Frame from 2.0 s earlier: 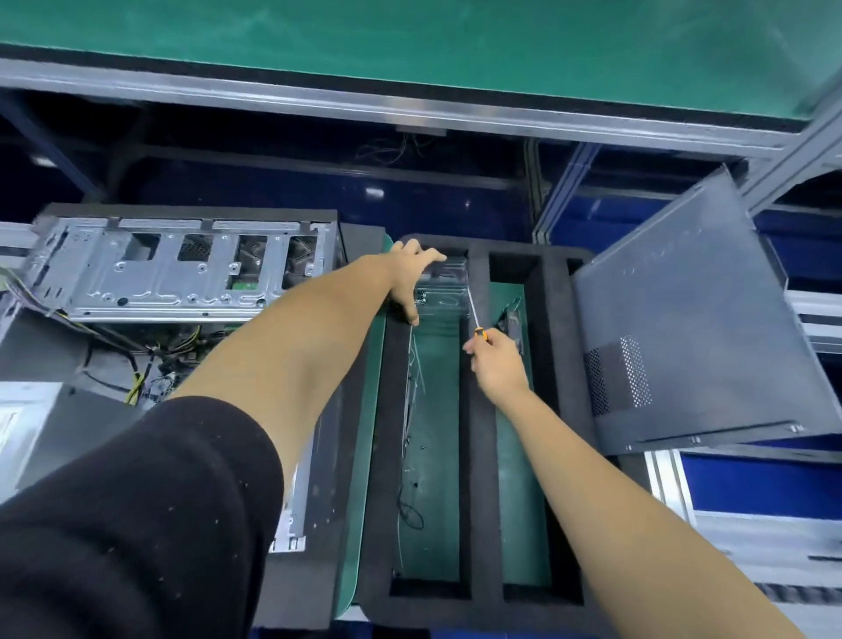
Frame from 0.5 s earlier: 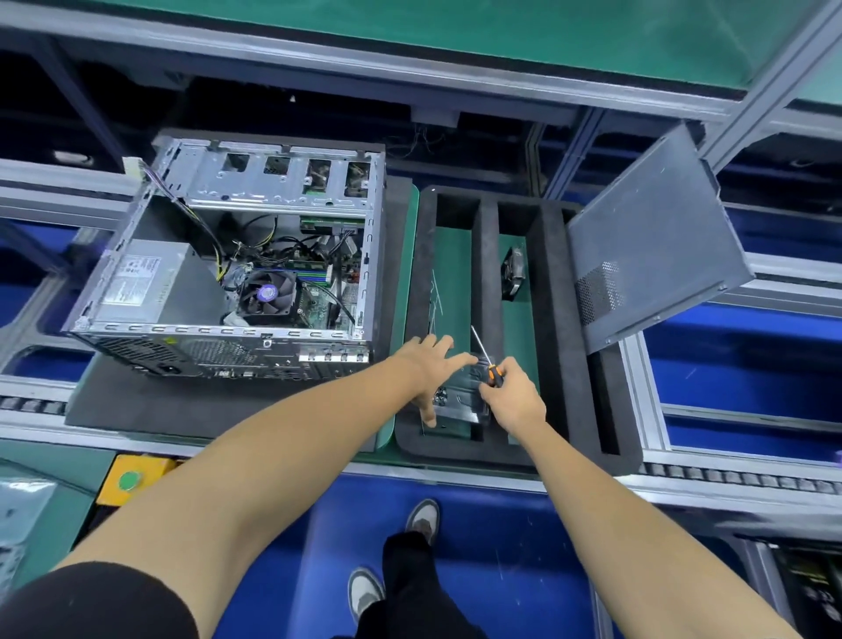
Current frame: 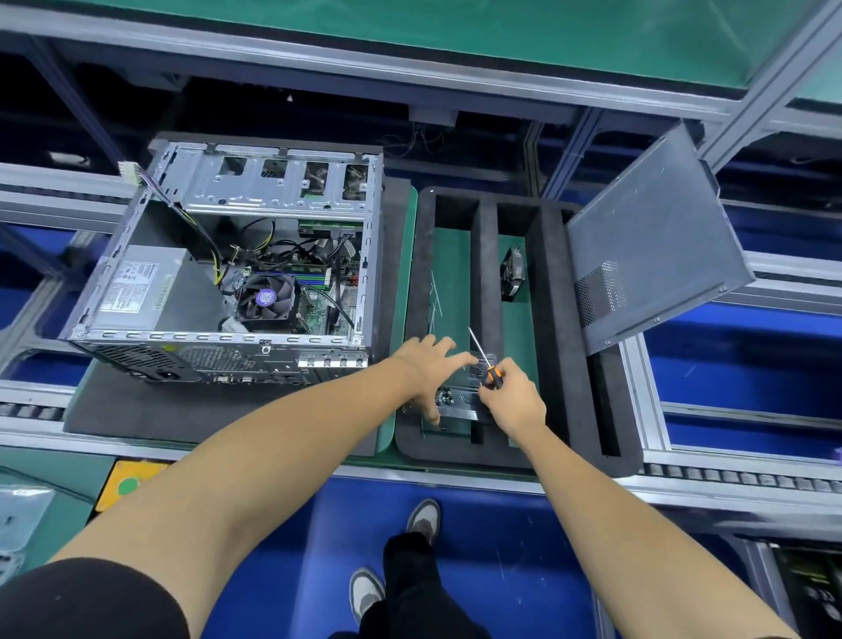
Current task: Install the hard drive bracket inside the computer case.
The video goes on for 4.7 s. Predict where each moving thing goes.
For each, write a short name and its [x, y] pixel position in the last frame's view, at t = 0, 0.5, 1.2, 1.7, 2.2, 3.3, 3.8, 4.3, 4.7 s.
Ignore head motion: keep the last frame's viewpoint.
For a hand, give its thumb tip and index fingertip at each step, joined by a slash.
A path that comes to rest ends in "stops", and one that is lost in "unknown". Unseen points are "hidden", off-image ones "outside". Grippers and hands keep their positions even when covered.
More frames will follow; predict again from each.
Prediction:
left hand: [434, 425]/[474, 355] [417, 375]/[439, 379] [432, 400]/[441, 396] [434, 367]/[441, 367] [425, 371]/[443, 379] [448, 399]/[452, 395] [444, 333]/[453, 338] [418, 394]/[432, 398] [423, 395]/[427, 403]

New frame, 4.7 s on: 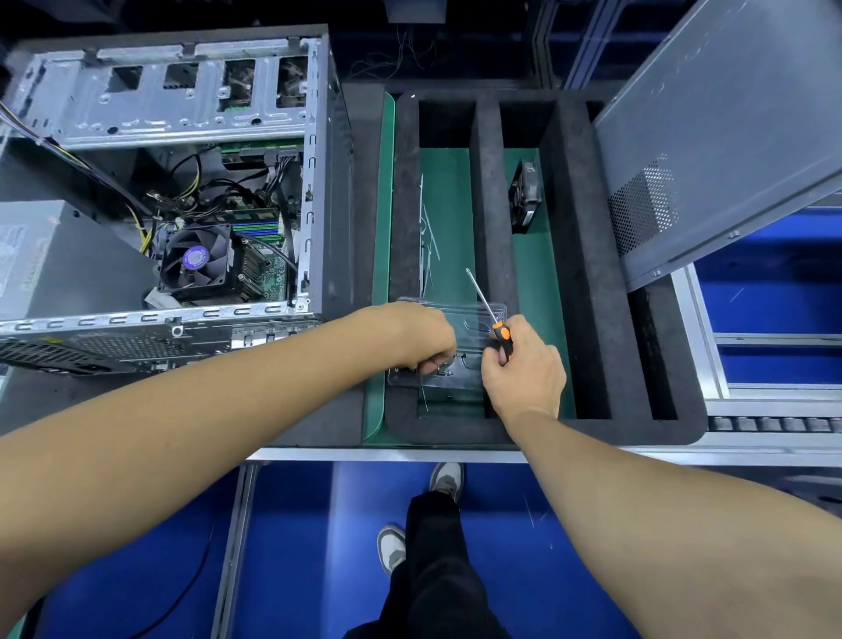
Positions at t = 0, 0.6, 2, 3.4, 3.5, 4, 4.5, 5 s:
left hand: [415, 365]/[422, 373] [457, 342]/[447, 353] [441, 366]/[439, 373] [381, 346]/[401, 341] [385, 344]/[401, 338] [393, 353]/[393, 350] [423, 319]/[406, 337] [417, 294]/[419, 310]

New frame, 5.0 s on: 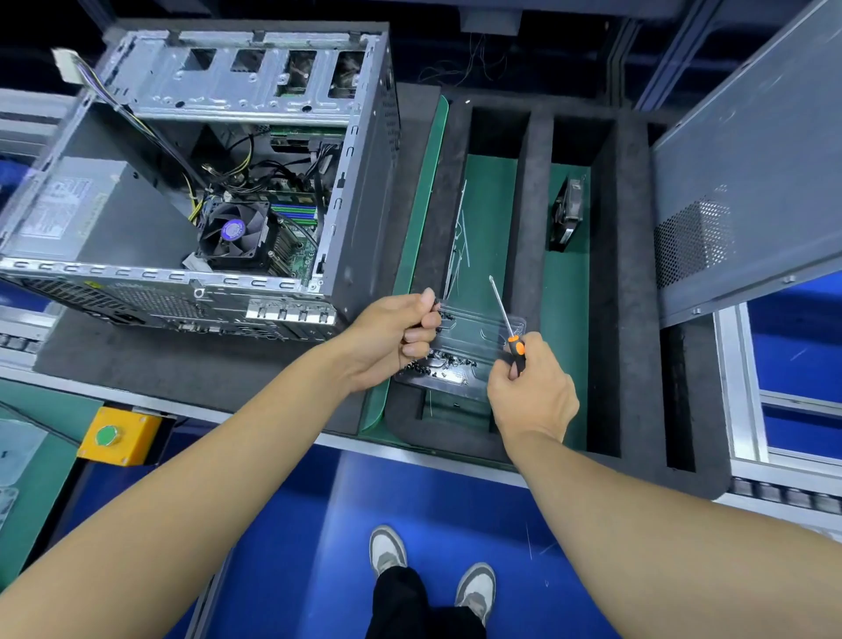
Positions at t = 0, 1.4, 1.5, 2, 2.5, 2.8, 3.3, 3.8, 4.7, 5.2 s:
orange and black screwdriver: [513, 340] [515, 341] [516, 341] [520, 341] [523, 344] [524, 344] [525, 342] [578, 222] [248, 189] [211, 190]
black case fan: [566, 213] [566, 213] [566, 213] [566, 213] [566, 213] [576, 212] [578, 168] [396, 7] [187, 238] [188, 258]
left hand: [434, 295]/[433, 311] [418, 280]/[468, 288] [417, 273]/[475, 285] [450, 236]/[484, 235] [575, 191]/[552, 202] [590, 207]/[563, 212] [569, 149]/[544, 155] outside [134, 209]/[132, 205] [160, 250]/[150, 230]
right hand: [512, 370]/[515, 366] [514, 371]/[515, 367] [513, 371]/[515, 367] [515, 371]/[516, 362] [519, 372]/[523, 363] [517, 371]/[523, 364] [519, 371]/[526, 364] [556, 239]/[567, 252] [230, 220]/[264, 233] [218, 243]/[221, 208]

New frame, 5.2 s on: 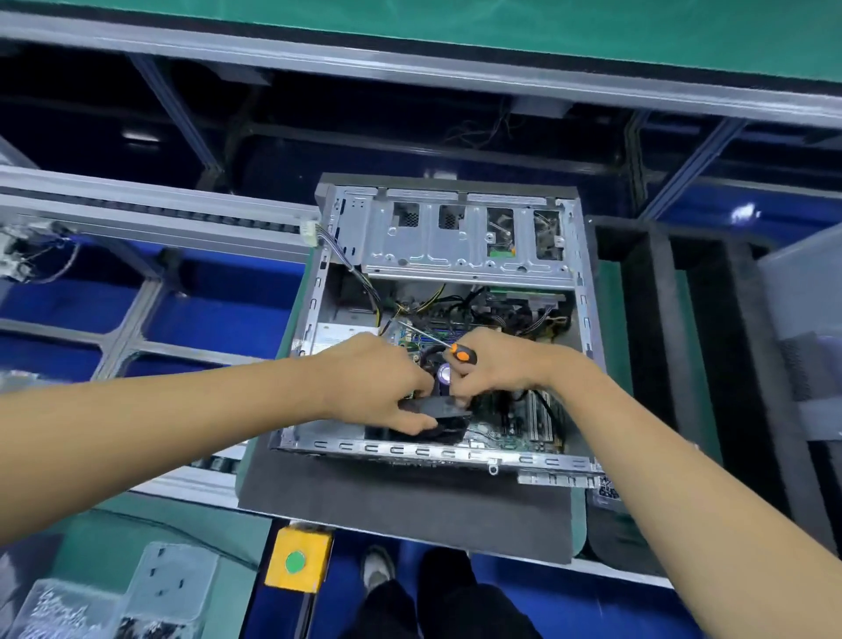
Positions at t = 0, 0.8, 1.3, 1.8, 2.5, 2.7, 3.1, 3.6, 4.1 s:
orange and black screwdriver: [455, 349] [451, 355] [448, 352] [445, 356] [456, 324] [466, 305] [509, 272] [499, 276] [487, 287]
black case fan: [434, 411] hidden hidden [425, 438] [440, 390] [437, 383] [453, 344] [470, 339] [432, 358]
right hand: [456, 394]/[479, 372] [445, 377]/[454, 393] [447, 378]/[457, 386] [444, 378]/[452, 389] [439, 357]/[465, 359] [456, 352]/[478, 333] [479, 301]/[499, 306] [470, 300]/[487, 308] [465, 302]/[485, 317]

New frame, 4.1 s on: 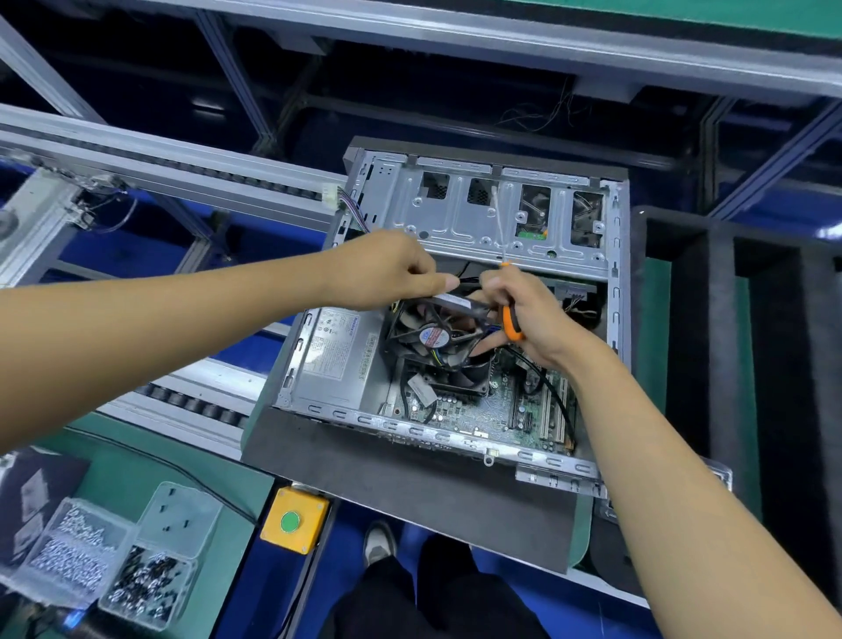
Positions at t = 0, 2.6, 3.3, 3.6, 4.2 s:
orange and black screwdriver: [507, 267] [475, 291] stops
black case fan: [435, 335] [405, 423] [409, 416] [414, 426] [417, 413]
left hand: [455, 280]/[395, 288] [443, 411]/[426, 399] [468, 416]/[416, 404] [467, 412]/[417, 407] [483, 393]/[432, 391]
right hand: [481, 281]/[501, 299] [474, 310]/[476, 318] [470, 313]/[472, 325] stops

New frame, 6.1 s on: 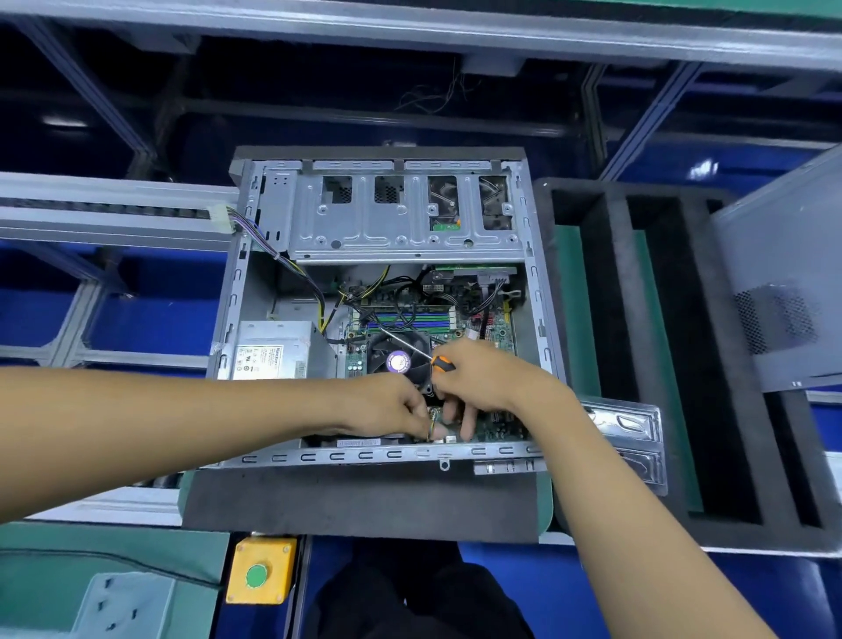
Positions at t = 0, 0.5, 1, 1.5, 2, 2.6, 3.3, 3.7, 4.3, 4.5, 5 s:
orange and black screwdriver: [435, 361] [434, 351] [441, 332] [436, 344] [439, 314] [428, 294] stops
left hand: [445, 431]/[416, 436] [427, 425]/[419, 429] [420, 404]/[424, 410] [439, 394]/[423, 397] [453, 419]/[430, 413] [436, 379]/[439, 388] [448, 400]/[440, 388] [454, 408]/[442, 392] [456, 407]/[446, 387] [453, 405]/[445, 387] [448, 399]/[440, 398]
right hand: [441, 381]/[439, 390] [434, 376]/[434, 393] [442, 352]/[439, 369] [436, 378]/[439, 376] [448, 335]/[453, 344] [429, 298]/[437, 303] stops

